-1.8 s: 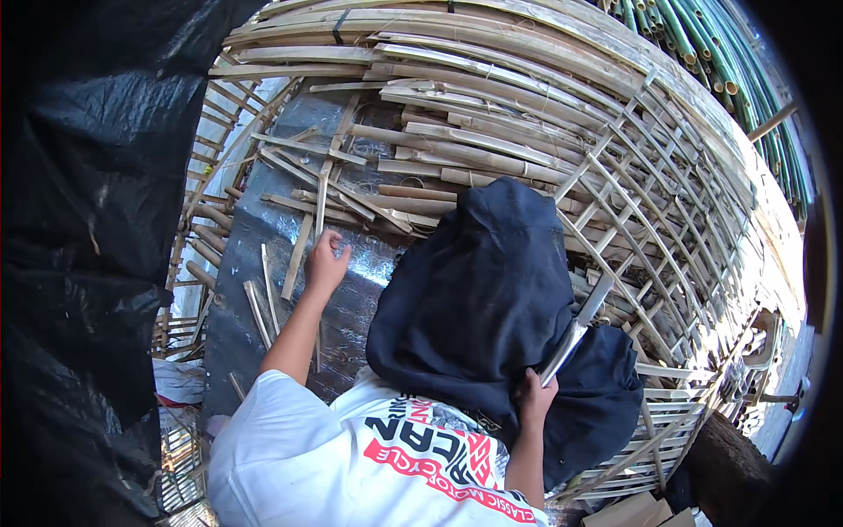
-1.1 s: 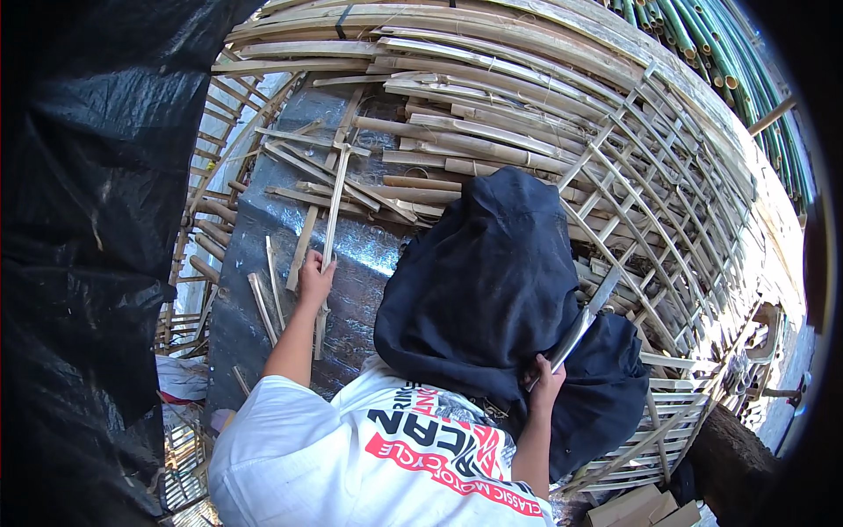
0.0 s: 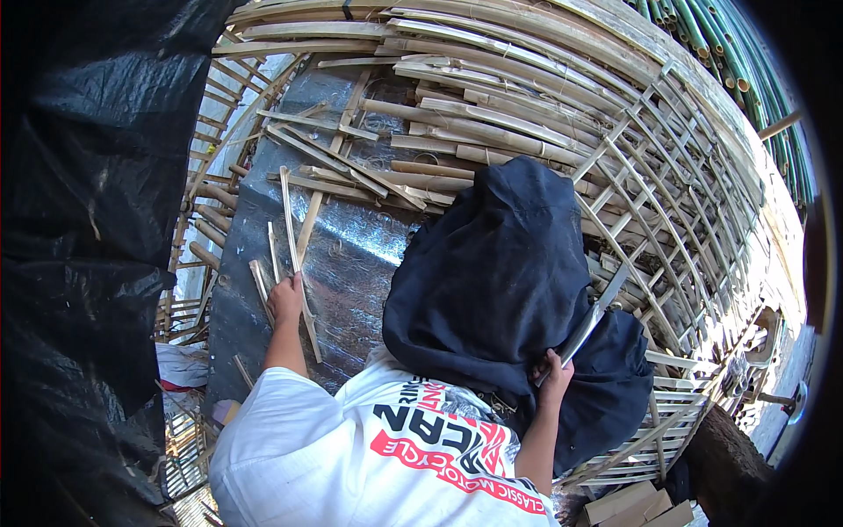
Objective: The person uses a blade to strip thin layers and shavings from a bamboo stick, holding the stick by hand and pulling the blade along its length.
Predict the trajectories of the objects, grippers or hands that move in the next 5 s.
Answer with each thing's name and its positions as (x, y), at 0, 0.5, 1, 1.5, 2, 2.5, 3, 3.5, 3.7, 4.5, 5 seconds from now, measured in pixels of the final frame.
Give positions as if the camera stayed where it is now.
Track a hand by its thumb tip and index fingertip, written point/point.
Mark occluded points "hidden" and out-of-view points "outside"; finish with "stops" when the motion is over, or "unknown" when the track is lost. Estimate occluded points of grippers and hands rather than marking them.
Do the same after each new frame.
metal-handled blade: (590, 320) (588, 322) (589, 322) (590, 321) (594, 318) (593, 319) (591, 319) (591, 320) (590, 318) (650, 338) (658, 371)
long bamboo stick with a node: (277, 271) (277, 271) (277, 271) (277, 271) (277, 271) (277, 271) (279, 296) (252, 284) (242, 265) (614, 328) (612, 354)
left hand: (298, 273)/(292, 286) (279, 275)/(278, 287) (292, 256)/(286, 256) (272, 284)/(260, 284) (280, 312)/(273, 313) (266, 288)/(259, 283) (287, 292)/(282, 296) (255, 259)/(259, 263) (244, 224)/(250, 225) (568, 322)/(568, 315) (525, 350)/(551, 298)
right hand: (550, 350)/(551, 356) (550, 349)/(551, 356) (550, 350)/(551, 356) (553, 349)/(553, 356) (557, 345)/(557, 354) (558, 344)/(558, 351) (556, 345)/(556, 352) (556, 345)/(556, 352) (555, 344)/(555, 351) (593, 351)/(595, 349) (640, 346)/(633, 337)

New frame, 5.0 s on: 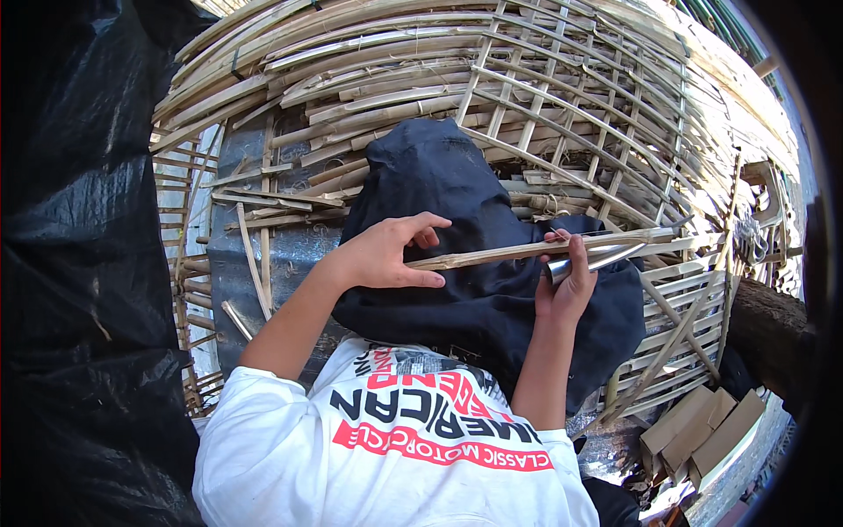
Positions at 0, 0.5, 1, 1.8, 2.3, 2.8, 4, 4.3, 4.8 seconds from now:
metal-handled blade: (616, 253) (633, 240) (597, 211) (537, 220) (527, 218) (530, 213) (628, 209) (554, 221) (596, 199)
long bamboo stick with a node: (527, 250) (517, 247) (483, 181) (509, 168) (509, 165) (511, 164) (521, 173) stops
left hand: (441, 284)/(450, 227) (396, 294)/(384, 282) (389, 262)/(377, 271) (403, 257)/(384, 266) (404, 255)/(383, 265) (403, 255)/(386, 264) (407, 261)/(386, 262) stops
right hand: (577, 234)/(570, 231) (598, 223)/(591, 222) (538, 256)/(550, 262) (538, 274)/(555, 261) (533, 275)/(549, 252) (520, 269)/(538, 260) (615, 254)/(606, 243) (574, 267)/(565, 253) (590, 252)/(587, 241)

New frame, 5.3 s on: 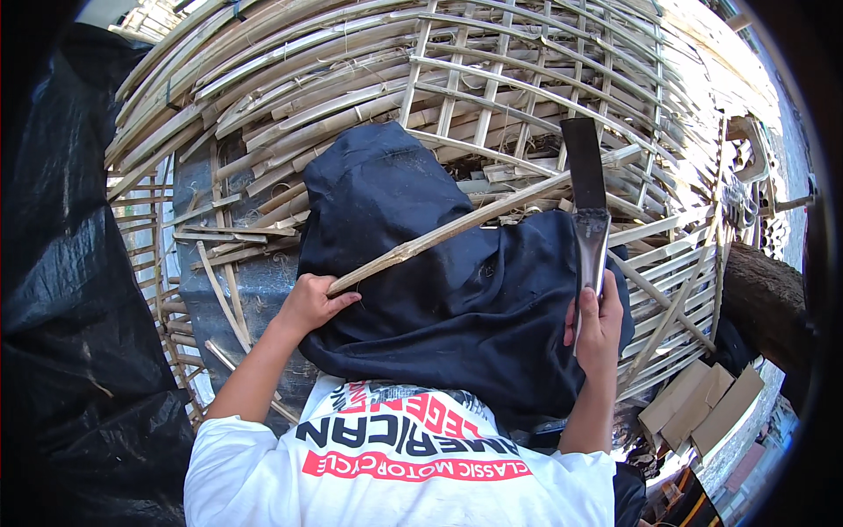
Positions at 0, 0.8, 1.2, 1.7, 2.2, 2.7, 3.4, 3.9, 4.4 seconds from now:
metal-handled blade: (591, 224) (576, 227) (544, 238) (529, 243) (574, 239) (536, 245) (477, 263) (462, 262) (451, 268)
long bamboo stick with a node: (482, 215) (473, 217) (466, 217) (467, 215) (476, 217) (476, 219) (465, 225) stops
right hand: (580, 285)/(574, 276) (569, 288)/(567, 281) (549, 294)/(550, 291) (538, 298)/(540, 292) (539, 299)/(536, 297) (518, 308)/(519, 304) (489, 316)/(493, 311) (471, 316)/(476, 311) (464, 321)/(471, 316)

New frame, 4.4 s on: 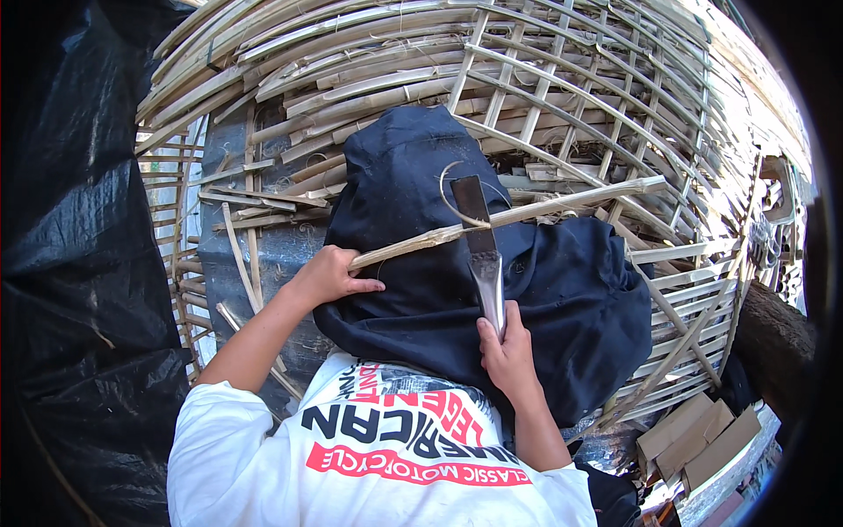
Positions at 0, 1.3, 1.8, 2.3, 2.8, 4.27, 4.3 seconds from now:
metal-handled blade: (485, 261) (478, 267) (486, 253) (535, 254) (505, 265) (485, 272) (484, 272)
right hand: (491, 316)/(498, 312) (480, 323)/(487, 327) (493, 307)/(495, 310) (508, 306)/(498, 311) (506, 319)/(493, 330) (483, 327)/(494, 327) (480, 326)/(490, 326)

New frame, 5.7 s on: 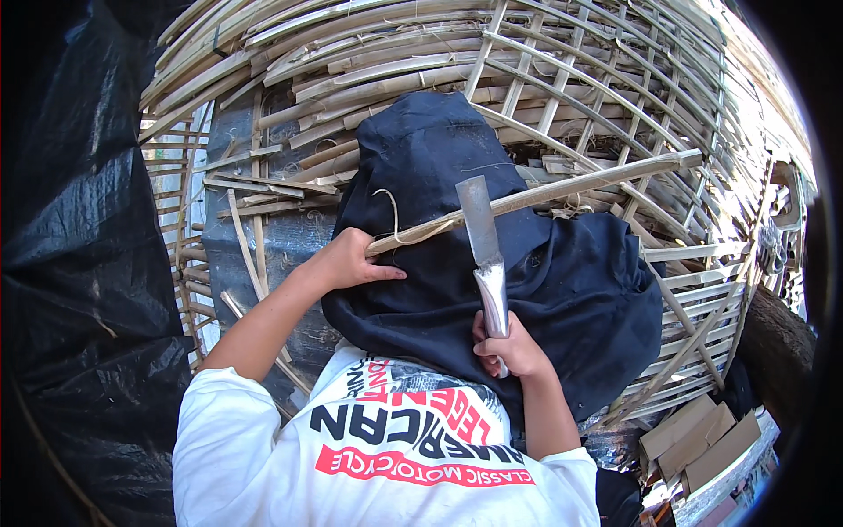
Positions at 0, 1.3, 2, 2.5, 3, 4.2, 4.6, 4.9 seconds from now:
metal-handled blade: (489, 270) (478, 270) (510, 256) (492, 262) (494, 271) (489, 263) (510, 261) (520, 254)
right hand: (482, 348)/(487, 338) (471, 344)/(485, 340) (490, 318)/(498, 317) (491, 327)/(496, 318) (481, 347)/(490, 338) (485, 335)/(496, 332) (500, 321)/(509, 315) (503, 317)/(507, 311)

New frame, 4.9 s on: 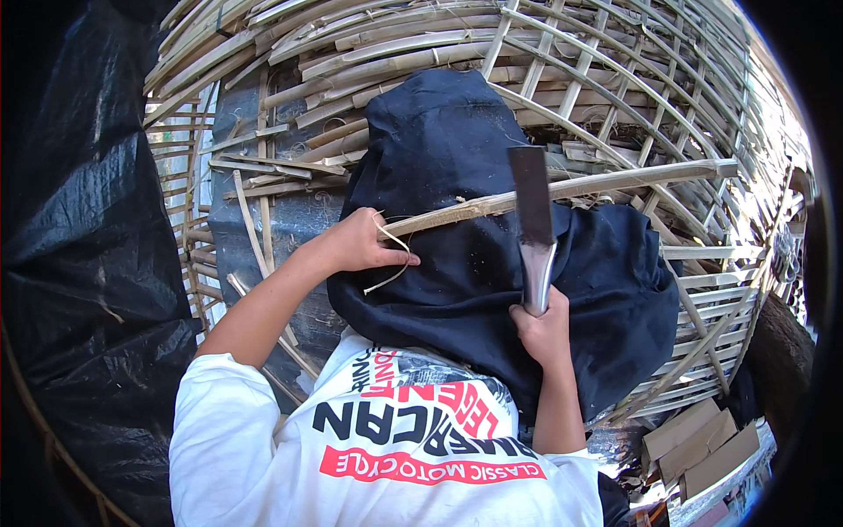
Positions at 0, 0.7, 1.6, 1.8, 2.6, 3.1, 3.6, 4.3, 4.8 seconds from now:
metal-handled blade: (537, 242) (509, 246) (560, 233) (520, 243) (508, 247) (509, 249) (510, 250) (508, 246) (515, 245)
long bamboo stick with a node: (553, 190) (538, 184) (546, 190) (542, 176) (529, 184) (542, 174) (542, 187) (536, 172) (534, 173)
right hand: (517, 308)/(521, 301) (514, 302)/(519, 290) (513, 310)/(522, 301) (510, 314)/(517, 306) (490, 334)/(501, 316) (495, 311)/(506, 301) (506, 311)/(515, 297) (498, 310)/(500, 289) (513, 298)/(519, 294)

